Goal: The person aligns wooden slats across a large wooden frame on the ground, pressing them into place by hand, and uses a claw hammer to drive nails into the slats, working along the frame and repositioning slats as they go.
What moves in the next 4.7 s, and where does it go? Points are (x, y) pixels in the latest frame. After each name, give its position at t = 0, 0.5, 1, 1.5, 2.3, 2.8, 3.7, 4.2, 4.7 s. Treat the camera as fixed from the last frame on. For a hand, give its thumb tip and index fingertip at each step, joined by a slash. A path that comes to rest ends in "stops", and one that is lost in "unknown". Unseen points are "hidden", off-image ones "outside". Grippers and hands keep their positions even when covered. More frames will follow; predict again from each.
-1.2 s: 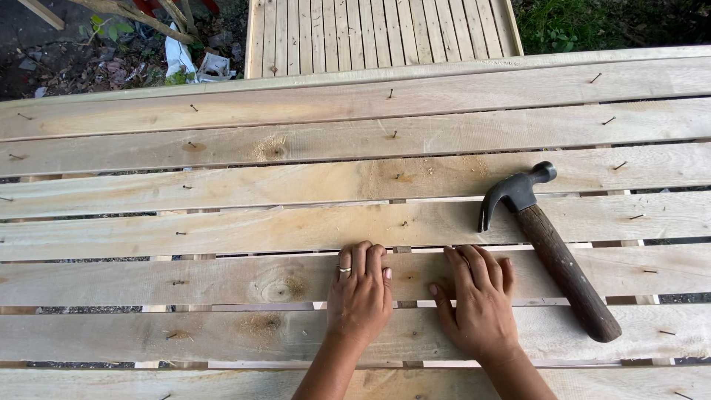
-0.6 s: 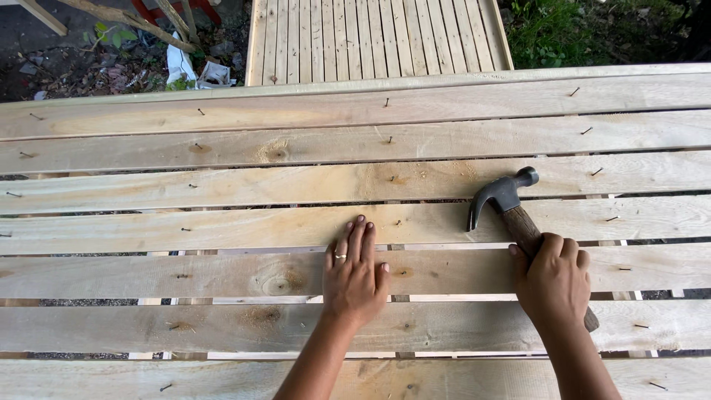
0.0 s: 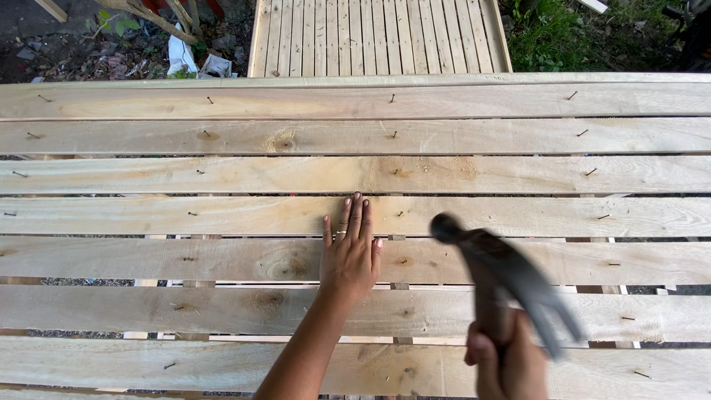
claw hammer with wooden handle: (493, 291) (458, 306) (442, 294) (448, 291) (553, 202) (553, 202) (553, 202) (546, 192) (495, 196)
left hand: (379, 241)/(363, 202) (379, 240)/(365, 201) (380, 242)/(367, 204) (379, 242)/(367, 203) (377, 235)/(367, 203) (380, 225)/(366, 198) (374, 213)/(359, 178) (377, 211)/(362, 176) (378, 222)/(374, 194)
right hand: (478, 327)/(487, 320) (458, 326)/(478, 300) (443, 321)/(458, 318) (448, 316)/(462, 311) (449, 218)/(458, 196) (410, 235)/(436, 195) (408, 230)/(431, 194) (530, 207)/(564, 205) (485, 210)/(511, 203)

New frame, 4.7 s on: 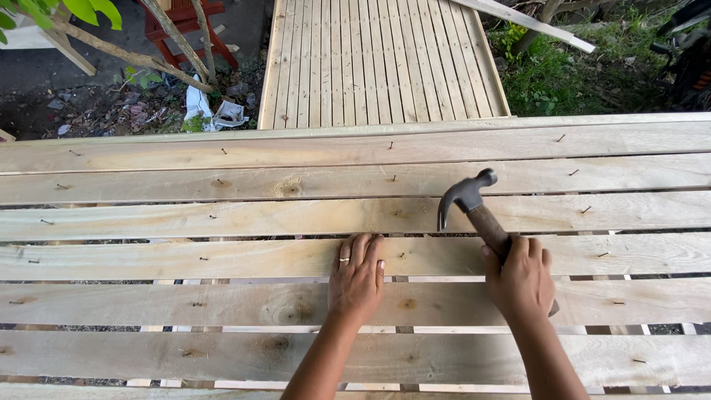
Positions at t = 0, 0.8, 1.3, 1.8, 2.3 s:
long pale wooden slat: (386, 257) (393, 276) stops
right hand: (486, 249)/(511, 241) (424, 270)/(433, 246) (420, 290)/(433, 243) stops

